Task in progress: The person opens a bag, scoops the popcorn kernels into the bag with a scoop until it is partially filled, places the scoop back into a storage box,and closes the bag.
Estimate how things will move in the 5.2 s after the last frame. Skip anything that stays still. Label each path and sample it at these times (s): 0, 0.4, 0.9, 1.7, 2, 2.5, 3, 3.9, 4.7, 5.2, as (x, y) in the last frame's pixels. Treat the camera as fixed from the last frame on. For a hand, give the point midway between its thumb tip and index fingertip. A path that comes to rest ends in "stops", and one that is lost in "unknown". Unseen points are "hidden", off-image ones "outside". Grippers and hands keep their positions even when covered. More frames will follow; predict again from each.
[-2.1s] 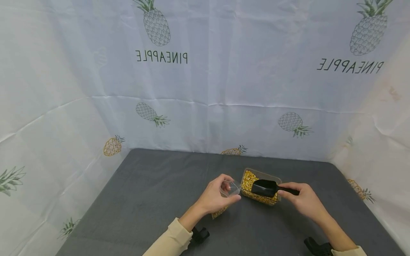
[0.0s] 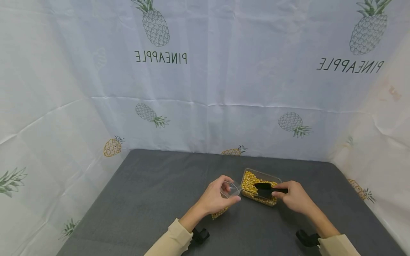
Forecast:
black plastic scoop: (270, 190) (267, 190) (266, 189) (270, 189) (272, 190) (272, 188) (270, 186) (261, 187) (253, 188) (249, 188)
right hand: (273, 194) (271, 194) (269, 194) (277, 193) (279, 194) (282, 191) (282, 189) (271, 189) (262, 189) (257, 189)

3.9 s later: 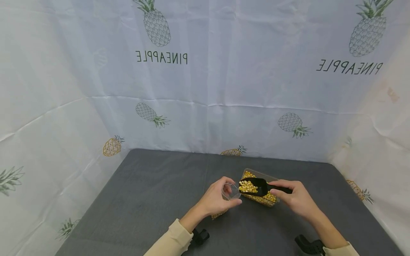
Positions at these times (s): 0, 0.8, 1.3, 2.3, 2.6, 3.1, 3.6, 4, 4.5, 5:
black plastic scoop: (261, 187) (253, 188) (249, 189) (244, 188) (243, 189) (250, 189) (263, 186) (270, 186) (272, 192) (269, 193)
left hand: (239, 194) (239, 194) (240, 195) (240, 195) (240, 195) (239, 195) (238, 196) (235, 186) (231, 185) (228, 185)
right hand: (271, 189) (262, 189) (257, 189) (250, 191) (248, 192) (256, 191) (270, 188) (278, 189) (278, 196) (275, 199)

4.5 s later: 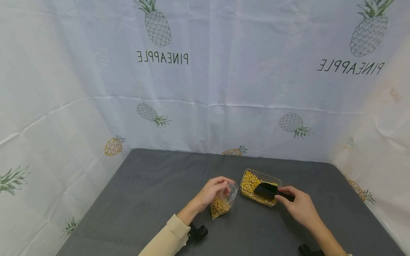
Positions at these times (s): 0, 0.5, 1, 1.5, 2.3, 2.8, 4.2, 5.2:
black plastic scoop: (272, 192) (269, 193) (266, 191) (280, 200) stops
clear zip bag: (222, 201) (221, 200) (220, 197) (223, 196) (228, 196) (230, 197) (230, 203) (230, 204)
left hand: (232, 185) (229, 185) (225, 180) (224, 179) (224, 183) (222, 186) (227, 193) (228, 194)
right hand: (279, 196) (276, 199) (261, 201) (239, 205) (244, 190) (249, 187) (244, 193) (239, 195)

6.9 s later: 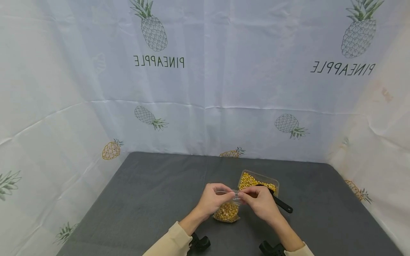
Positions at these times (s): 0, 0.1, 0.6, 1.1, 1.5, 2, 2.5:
left hand: (235, 196) (234, 196) (228, 195) (221, 193) (218, 192) stops

